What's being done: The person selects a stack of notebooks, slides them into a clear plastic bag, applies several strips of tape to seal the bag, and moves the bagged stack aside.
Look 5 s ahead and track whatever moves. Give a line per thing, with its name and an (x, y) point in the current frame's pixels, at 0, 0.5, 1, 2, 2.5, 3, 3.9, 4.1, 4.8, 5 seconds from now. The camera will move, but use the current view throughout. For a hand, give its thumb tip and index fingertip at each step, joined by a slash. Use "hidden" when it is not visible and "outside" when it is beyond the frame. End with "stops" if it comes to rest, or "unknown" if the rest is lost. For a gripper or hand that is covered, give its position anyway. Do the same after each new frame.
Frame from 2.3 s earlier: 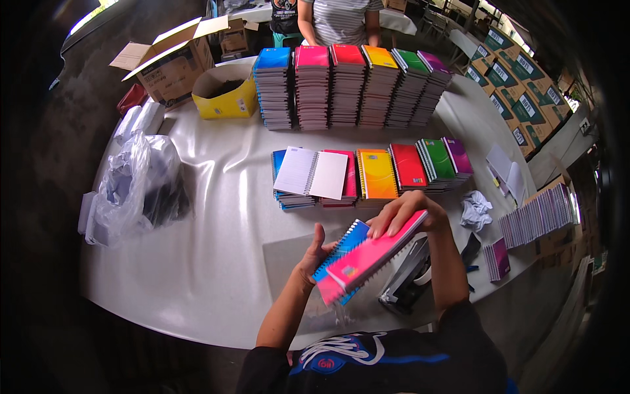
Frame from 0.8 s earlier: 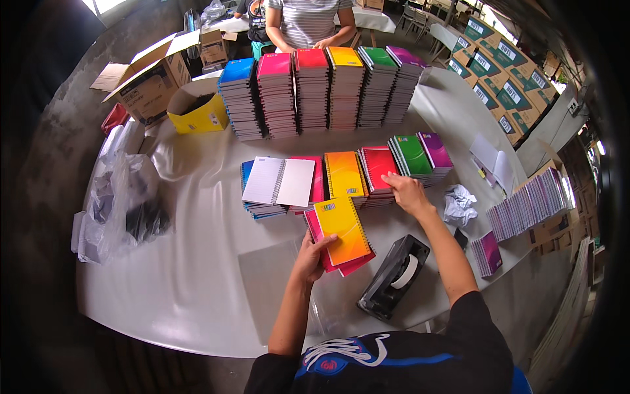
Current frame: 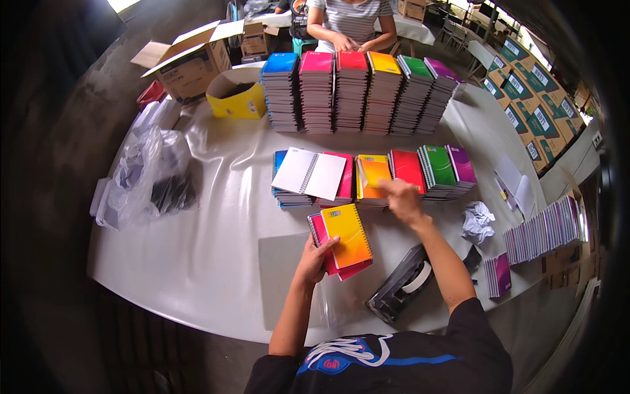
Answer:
stack of spiral notebooks: (342, 239) (345, 233) (351, 230) (365, 236) (364, 237) (381, 258) (352, 255) (321, 275) (314, 296) (314, 295)
yellow spiral notebook: (373, 176) (338, 225) (344, 223) (355, 220) hidden hidden hidden hidden hidden hidden
red spiral notebooks: (408, 171) (408, 171) (405, 170) (367, 238) (366, 237) (369, 253) hidden hidden hidden hidden
green spiral notebooks: (439, 165) (439, 165) (439, 165) (439, 165) (445, 154) (386, 259) (352, 254) hidden hidden hidden
purple spiral notebook: (462, 164) (462, 164) (462, 164) (462, 164) (462, 164) (462, 164) (399, 217) (318, 276) hidden hidden
left hand: (336, 235)/(332, 224) (336, 231)/(343, 223) (342, 228)/(348, 221) (348, 237)/(358, 233) (349, 235)/(358, 234) (366, 248)/(379, 245) (337, 254)/(352, 246) (306, 274)/(322, 263) (302, 323)/(279, 265) (309, 325)/(274, 267)
right hand: (388, 193)/(380, 185) (387, 215)/(381, 188) (420, 178)/(410, 162) (440, 194)/(441, 167) (455, 167)/(458, 157) (405, 242)/(392, 249) (401, 254)/(395, 243) (352, 321)/(325, 297) (319, 318)/(329, 263) (321, 319)/(338, 259)

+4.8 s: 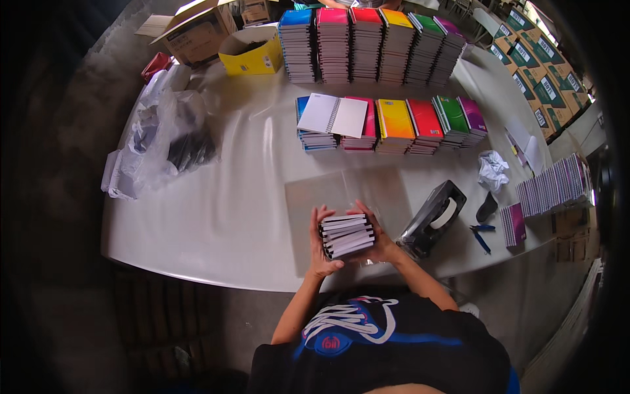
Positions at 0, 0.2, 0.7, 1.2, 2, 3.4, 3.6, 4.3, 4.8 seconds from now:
stack of spiral notebooks: (346, 236) (346, 236) (347, 228) (350, 226) (351, 228) (351, 222) (350, 221) (365, 221) (365, 221)
left hand: (339, 262)/(310, 206) (345, 265)/(304, 210) (359, 249)/(325, 210) (363, 239)/(328, 208) (356, 254)/(334, 240) (348, 240)/(333, 210) (348, 241)/(333, 209) (335, 238)/(306, 221) (320, 234)/(300, 222)
right hand: (350, 263)/(359, 203) (352, 263)/(368, 199) (350, 250)/(355, 206) (349, 242)/(356, 211) (348, 238)/(357, 210) (359, 243)/(372, 219) (357, 237)/(373, 206) (359, 240)/(370, 213) (357, 239)/(369, 217)

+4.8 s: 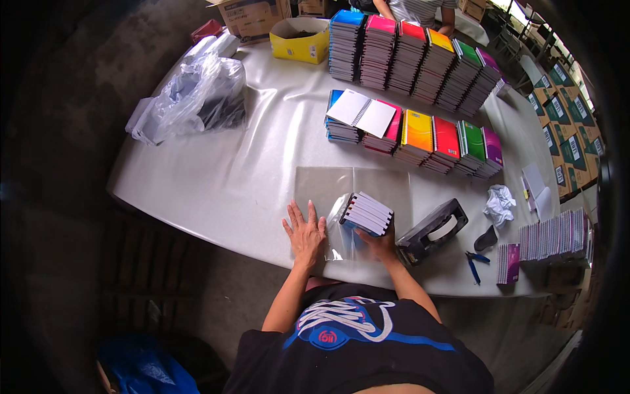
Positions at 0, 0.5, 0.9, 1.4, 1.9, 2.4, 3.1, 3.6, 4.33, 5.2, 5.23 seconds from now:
stack of spiral notebooks: (367, 216) (366, 215) (366, 215) (366, 215) (364, 215) (370, 214) (350, 213) stops
left hand: (321, 218)/(306, 203) (310, 211)/(308, 190) (306, 210)/(287, 184) (303, 208)/(298, 188) (313, 209)/(290, 192) (316, 220)/(309, 185) (309, 208)/(317, 193) (322, 227)/(313, 182) (338, 226)/(327, 175) (320, 204)/(300, 179) (318, 202)/(297, 178)
right hand: (356, 231)/(372, 213) (356, 231)/(372, 211) (355, 231)/(373, 212) (355, 232)/(374, 211) (355, 231)/(372, 210) (359, 230)/(376, 209) (352, 206)/(353, 204) (351, 204)/(355, 204) (352, 205)/(358, 204) stops

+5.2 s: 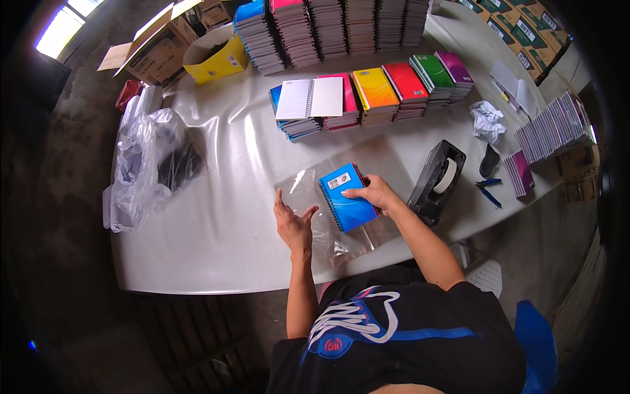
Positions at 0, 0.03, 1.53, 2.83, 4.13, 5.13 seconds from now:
left hand: (314, 207)/(283, 194) (312, 206)/(280, 195) (370, 224)/(323, 162) (336, 218)/(331, 188) (336, 213)/(346, 174) (342, 213)/(345, 178)
right hand: (345, 194)/(354, 185) (344, 194)/(354, 185) (340, 194)/(362, 158) (376, 192)/(391, 181) (358, 181)/(350, 178) (363, 182)/(348, 179)

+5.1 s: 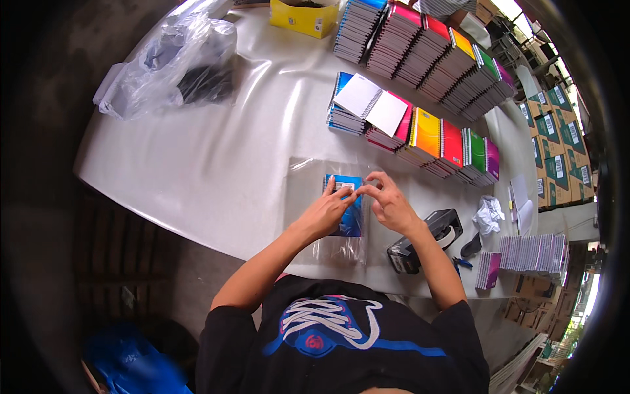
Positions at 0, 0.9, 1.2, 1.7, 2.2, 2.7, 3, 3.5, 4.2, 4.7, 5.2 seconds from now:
left hand: (336, 219)/(358, 189) (338, 220)/(359, 189) (337, 217)/(360, 187) (337, 218)/(343, 174) (346, 230)/(346, 191) (357, 234)/(354, 192) (350, 213)/(348, 187) (342, 214)/(348, 188) (342, 215)/(347, 188) (344, 218)/(350, 187) (350, 217)/(321, 170)
right hand: (373, 203)/(363, 193) (365, 217)/(362, 192) (375, 215)/(362, 203) (366, 208)/(350, 194) (362, 206)/(361, 203) (354, 209)/(349, 199) (351, 211)/(338, 174) (406, 250)/(427, 249) (404, 279)/(407, 277) (342, 208)/(362, 168) (348, 210)/(371, 188)

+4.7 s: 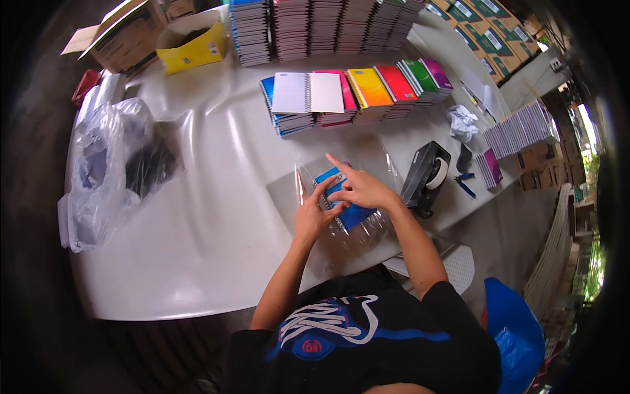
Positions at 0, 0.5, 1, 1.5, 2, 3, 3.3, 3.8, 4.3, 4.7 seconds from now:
left hand: (345, 208)/(332, 178) (350, 204)/(299, 180) (375, 233)/(300, 203) (343, 230)/(339, 209) (339, 238)/(363, 214) (337, 231)/(349, 196) (333, 233)/(352, 197) (325, 243)/(355, 207) (323, 236)/(352, 207) (342, 204)/(331, 187)
right hand: (338, 202)/(333, 156) (343, 199)/(349, 166) (347, 230)/(352, 167) (360, 226)/(368, 184) (362, 222)/(353, 204) (410, 204)/(416, 191) (423, 203)/(418, 205) (405, 215)/(405, 200) (373, 195)/(359, 155) (360, 207)/(356, 200)

